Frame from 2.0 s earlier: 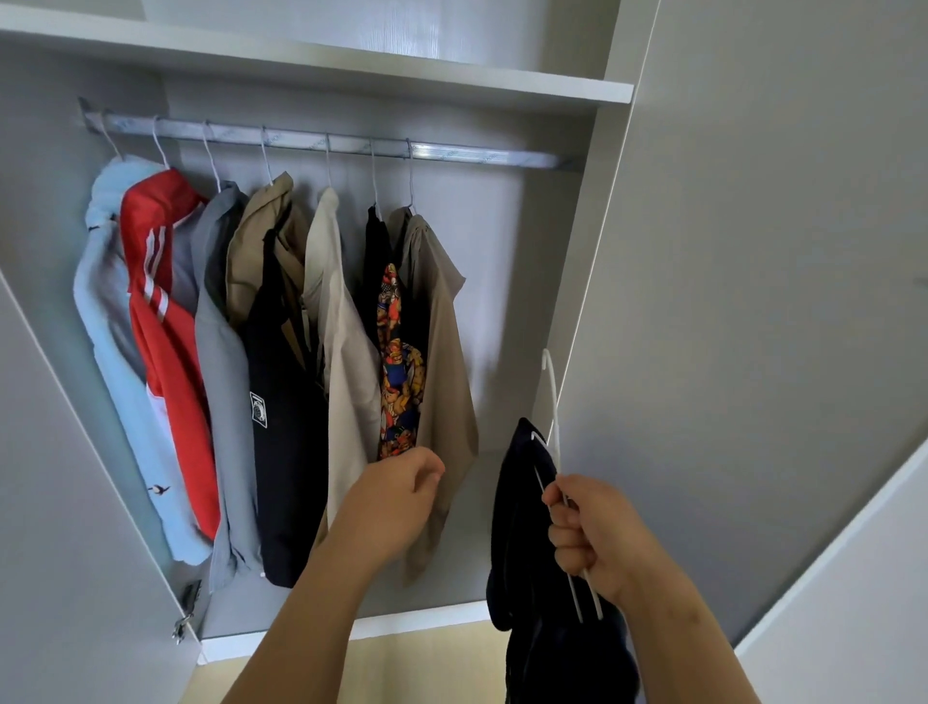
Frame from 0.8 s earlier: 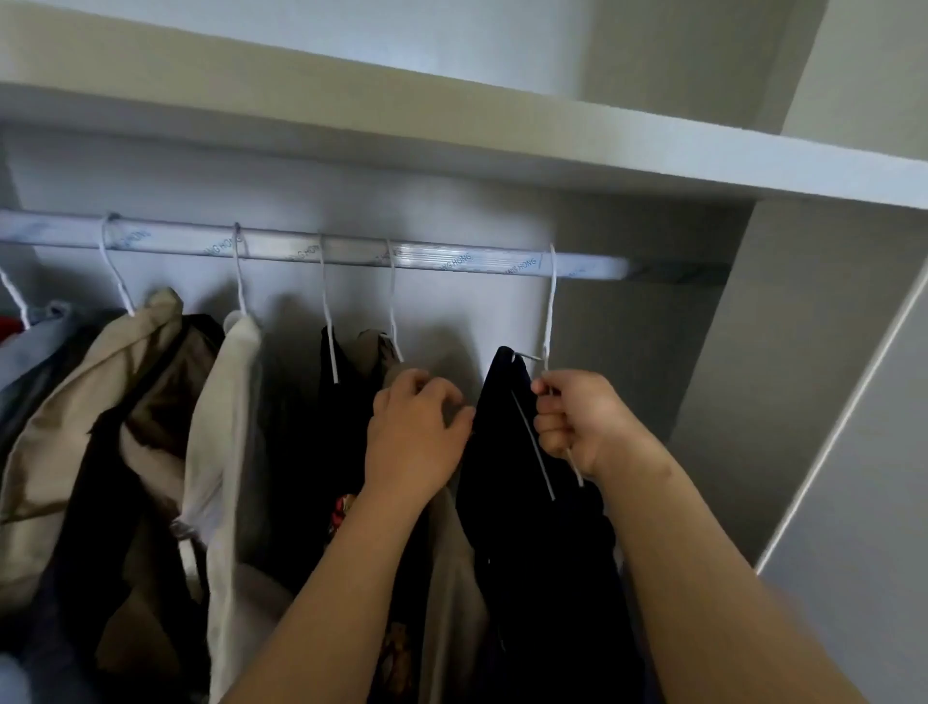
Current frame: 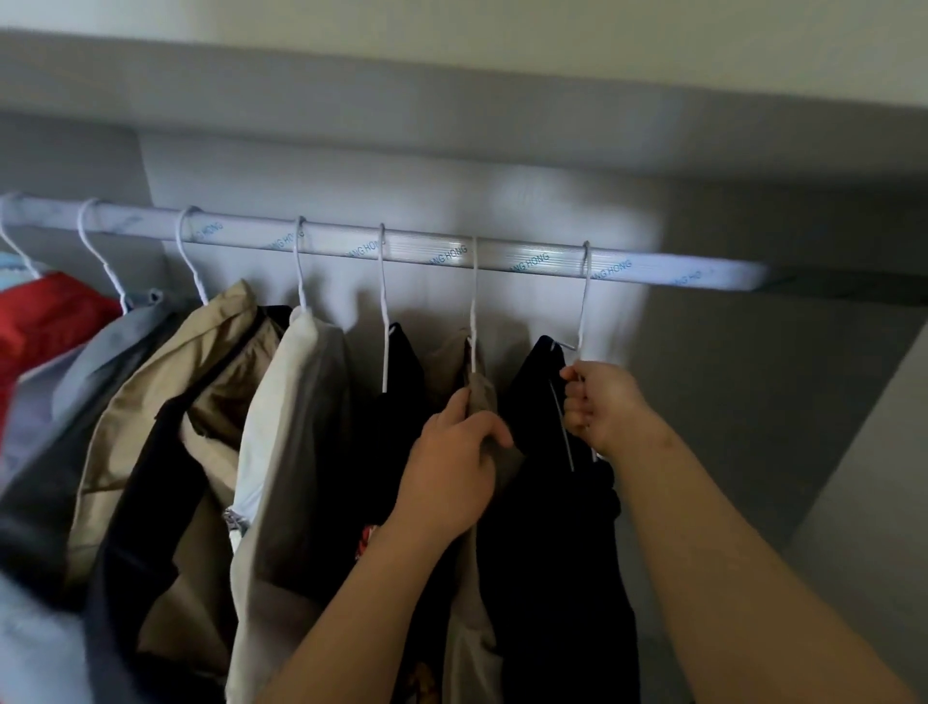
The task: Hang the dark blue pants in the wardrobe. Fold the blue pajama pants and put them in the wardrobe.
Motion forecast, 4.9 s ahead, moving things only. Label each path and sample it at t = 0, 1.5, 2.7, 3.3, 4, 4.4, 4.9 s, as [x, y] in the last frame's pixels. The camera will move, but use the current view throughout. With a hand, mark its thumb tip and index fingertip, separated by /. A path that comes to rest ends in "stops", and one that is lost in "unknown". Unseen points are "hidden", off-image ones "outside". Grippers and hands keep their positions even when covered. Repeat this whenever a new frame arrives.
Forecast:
dark blue pants on a white hanger: [554, 552] outside hidden hidden hidden hidden hidden
left hand: [476, 451]/[504, 441] outside unknown
right hand: [573, 374]/[565, 376] outside unknown

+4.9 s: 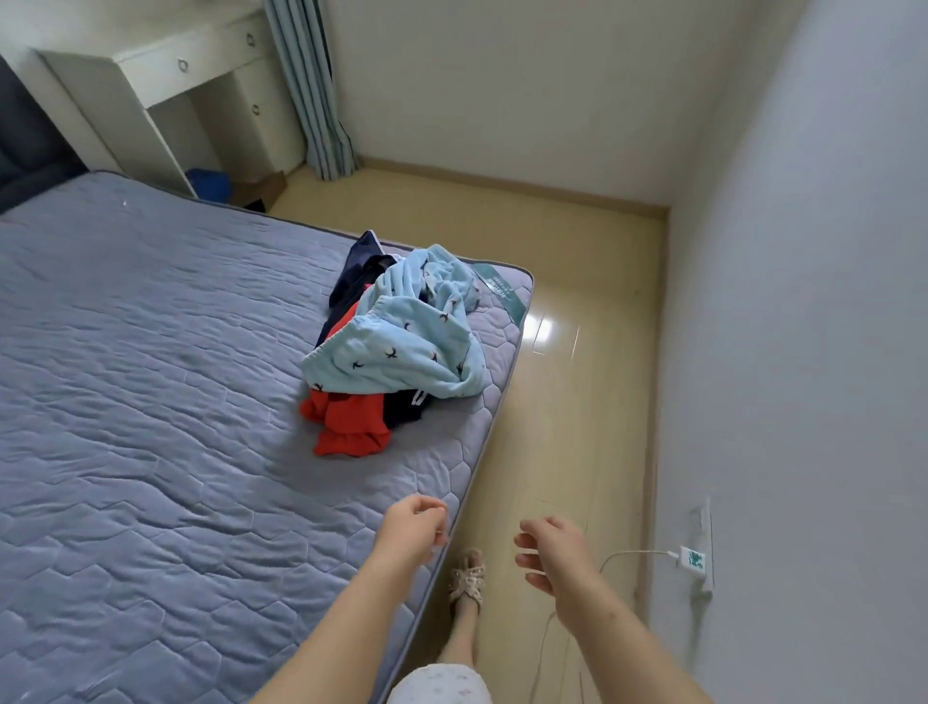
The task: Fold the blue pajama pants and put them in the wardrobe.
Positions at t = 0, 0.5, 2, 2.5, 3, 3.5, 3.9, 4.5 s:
light blue patterned pajama pants: [406, 331] [406, 331] [415, 324] [407, 308] [416, 269] [417, 264] [416, 266] [411, 245]
left hand: [436, 515]/[448, 512] [406, 317]/[413, 316] [378, 325]/[361, 314] [410, 305]/[409, 317] [381, 267]/[377, 266] [348, 263]/[356, 266] [377, 251]/[366, 251] [385, 225]/[379, 219]
right hand: [522, 528]/[520, 531] [463, 332]/[461, 333] [445, 308]/[445, 311] [424, 285]/[410, 284] [399, 248]/[395, 246] [403, 254]/[399, 249] [418, 244]/[415, 236] [371, 205]/[354, 193]

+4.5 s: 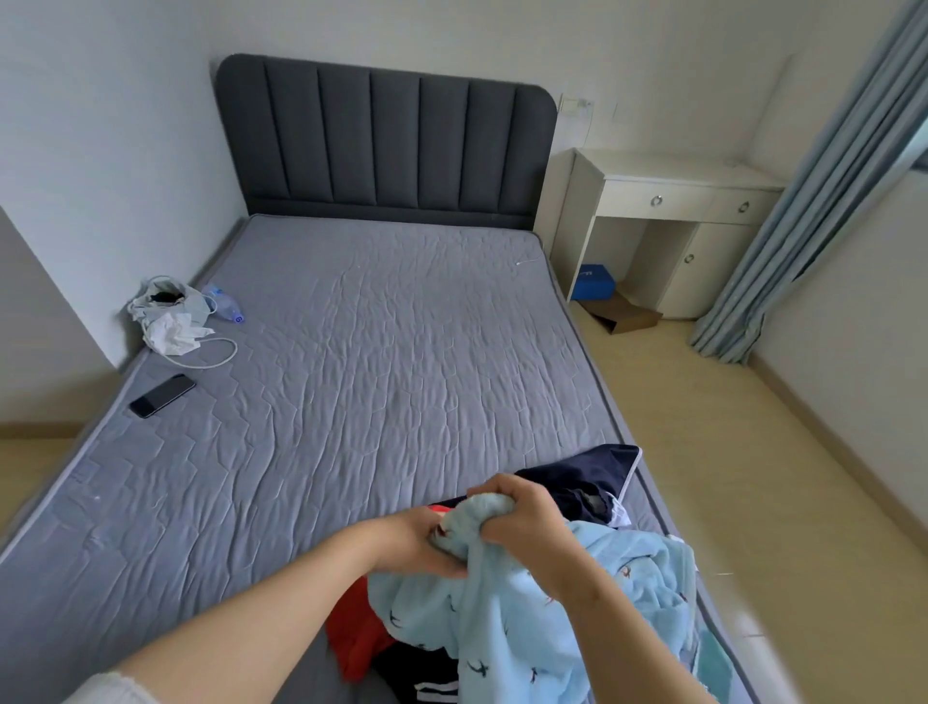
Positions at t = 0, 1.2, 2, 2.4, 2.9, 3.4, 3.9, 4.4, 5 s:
light blue patterned pajama pants: [522, 602] outside [454, 340] [469, 335] [427, 328] [464, 293] [428, 331] [405, 326] [410, 276]

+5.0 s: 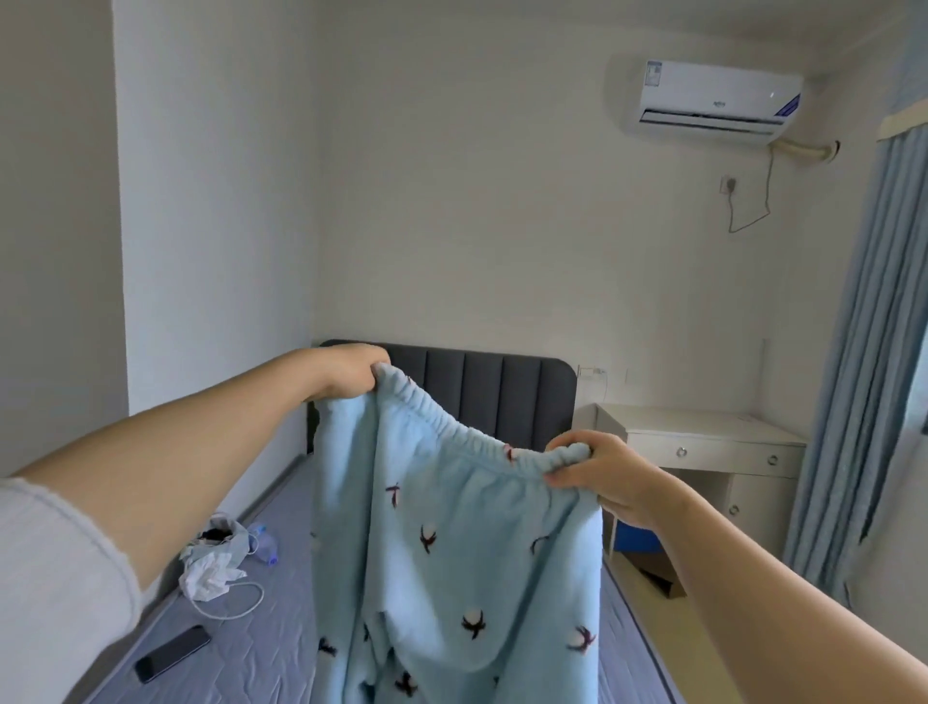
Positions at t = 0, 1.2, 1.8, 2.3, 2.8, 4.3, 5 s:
light blue patterned pajama pants: [458, 573] [439, 469] [443, 539] [455, 587] [462, 610] [414, 582] [369, 575]
left hand: [369, 379]/[379, 390] [304, 298]/[318, 289] [308, 377]/[331, 384] [371, 424]/[374, 457] [404, 470]/[392, 452] [373, 396]/[375, 381] [327, 394]/[329, 380]
right hand: [548, 490]/[542, 468] [571, 303]/[576, 297] [595, 400]/[577, 399] [566, 437]/[559, 469] [527, 475]/[531, 464] [457, 456]/[488, 421] [444, 440]/[458, 445]

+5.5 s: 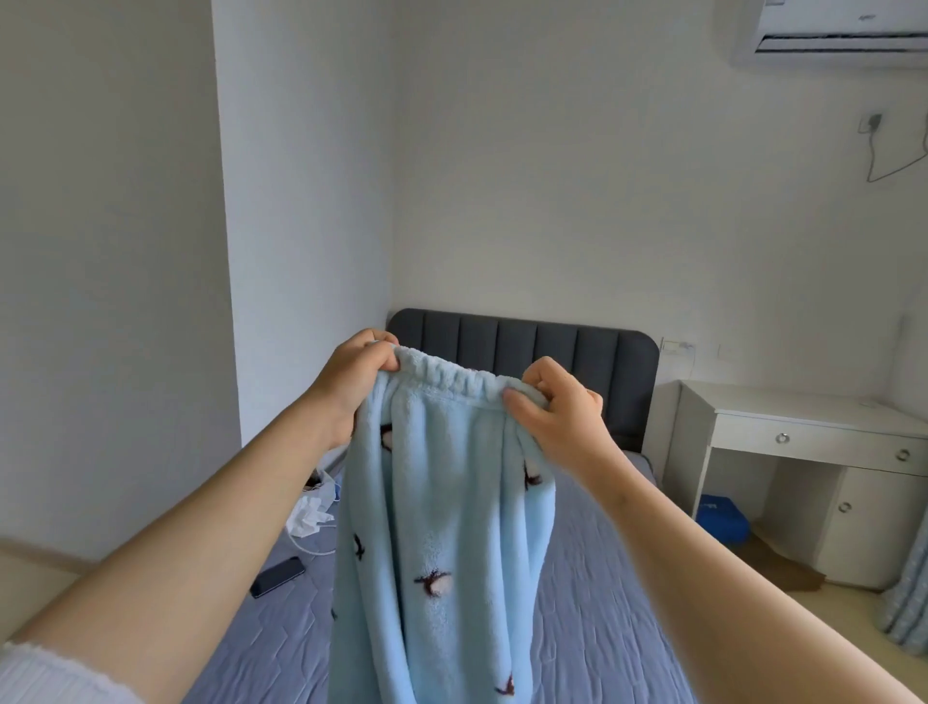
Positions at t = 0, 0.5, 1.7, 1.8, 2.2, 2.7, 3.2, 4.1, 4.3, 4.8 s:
light blue patterned pajama pants: [442, 544] [420, 586] [108, 419] [89, 397] [22, 354] [205, 411] [179, 351] outside outside [269, 696]
left hand: [387, 365]/[396, 352] [375, 412]/[367, 368] [126, 245]/[128, 241] [103, 198]/[96, 202] [24, 131]/[63, 165] [203, 283]/[195, 277] [150, 221]/[147, 216] [173, 663]/[181, 653] [201, 667]/[213, 658] [276, 657]/[280, 615]
right hand: [506, 393]/[524, 399] [456, 418]/[474, 402] [252, 217]/[262, 228] [235, 184]/[249, 208] [224, 157]/[191, 184] [326, 295]/[324, 295] [301, 247]/[301, 232] outside/[276, 695] [308, 699]/[316, 688] [325, 668]/[355, 641]

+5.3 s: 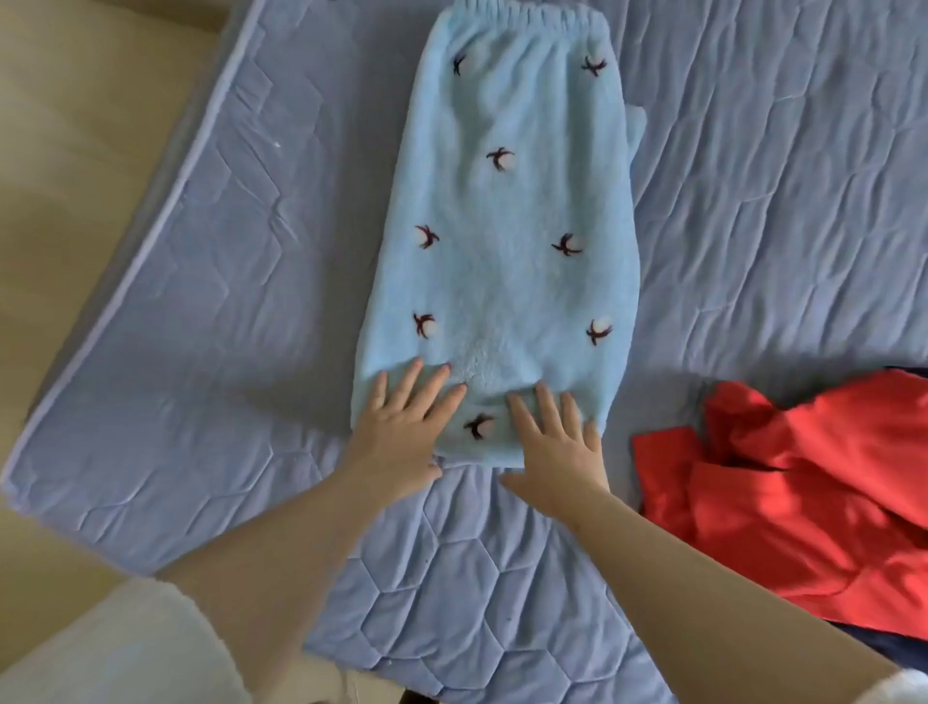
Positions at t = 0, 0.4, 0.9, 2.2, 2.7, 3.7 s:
light blue patterned pajama pants: [505, 247] [503, 287] [494, 481] [542, 432] [523, 431] outside
left hand: [443, 461]/[462, 376] [433, 413]/[452, 399] [421, 685]/[417, 694] [485, 453]/[478, 373] [473, 445]/[435, 372] outside
right hand: [504, 464]/[512, 385] [535, 428]/[517, 390] [559, 703]/[530, 670] [592, 453]/[655, 405] [572, 468]/[613, 424] [294, 612]/[257, 597]

